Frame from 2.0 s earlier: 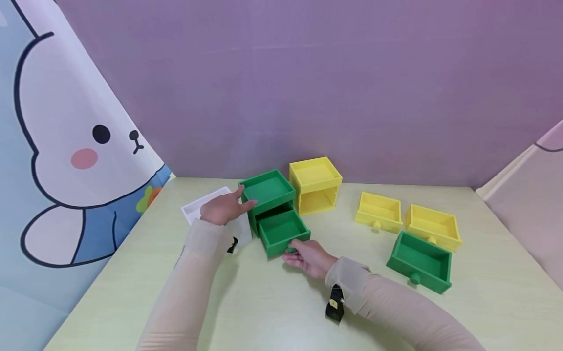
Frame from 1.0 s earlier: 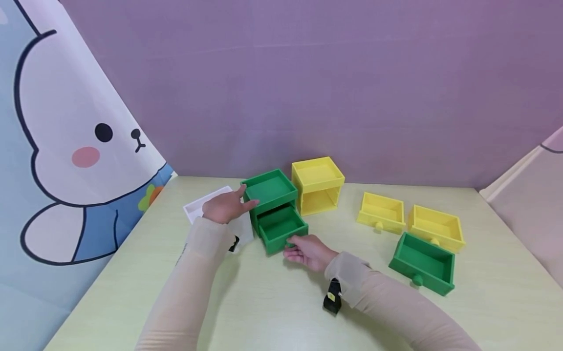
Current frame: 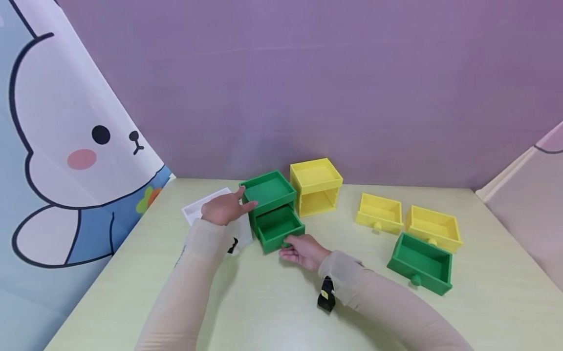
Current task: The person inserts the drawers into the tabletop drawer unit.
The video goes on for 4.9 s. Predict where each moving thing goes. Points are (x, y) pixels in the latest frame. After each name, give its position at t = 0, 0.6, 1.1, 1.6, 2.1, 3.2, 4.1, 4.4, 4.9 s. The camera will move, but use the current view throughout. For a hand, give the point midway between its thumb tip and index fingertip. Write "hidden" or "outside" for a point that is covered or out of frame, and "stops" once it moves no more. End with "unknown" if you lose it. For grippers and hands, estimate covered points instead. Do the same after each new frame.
right hand: (280, 245) (281, 243) (284, 240) (281, 236) (280, 232) (277, 228) (281, 234) (301, 240) (350, 255)

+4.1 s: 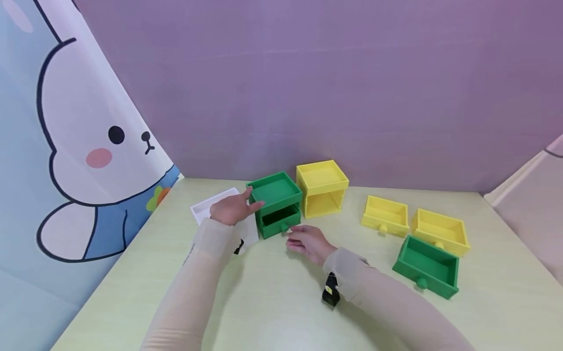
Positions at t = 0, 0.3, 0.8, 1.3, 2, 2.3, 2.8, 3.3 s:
right hand: (287, 233) (307, 240) (355, 255) (399, 269) (425, 281) (427, 282) (423, 285) (419, 285)

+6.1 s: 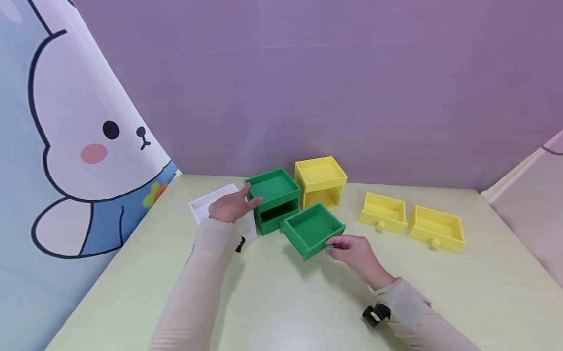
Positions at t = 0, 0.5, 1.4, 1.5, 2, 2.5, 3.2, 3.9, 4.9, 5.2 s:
green drawer with knob: (313, 230) (304, 231) (293, 224) (292, 223) (291, 223) (290, 221) (288, 219) stops
right hand: (325, 249) (315, 249) (300, 240) (299, 239) (297, 239) (296, 237) (290, 238) (290, 236) stops

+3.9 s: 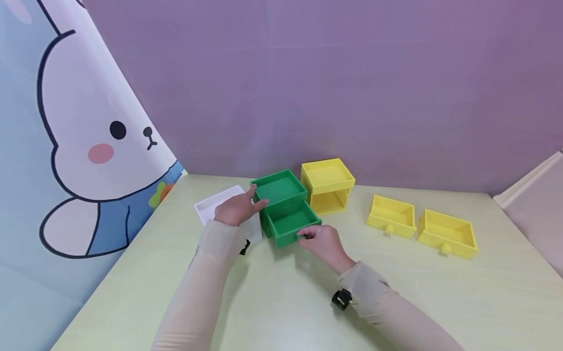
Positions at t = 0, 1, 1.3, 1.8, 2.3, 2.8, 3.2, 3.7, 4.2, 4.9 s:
green drawer with knob: (294, 221) (293, 220) (293, 220) (291, 219) (290, 217) (288, 216) stops
right hand: (296, 240) (298, 236) (297, 236) (296, 233) (293, 228) (290, 223) (290, 223) (287, 218) stops

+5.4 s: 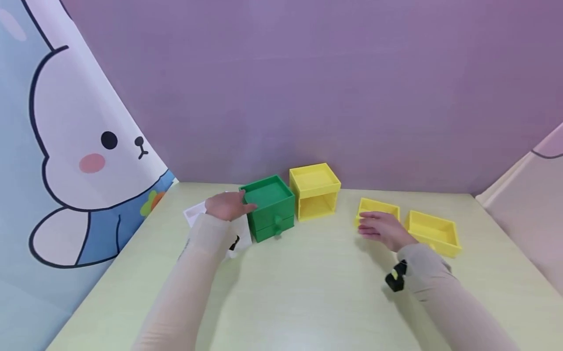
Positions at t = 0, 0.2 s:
left hand: (249, 197) (262, 183)
right hand: (358, 219) (381, 225)

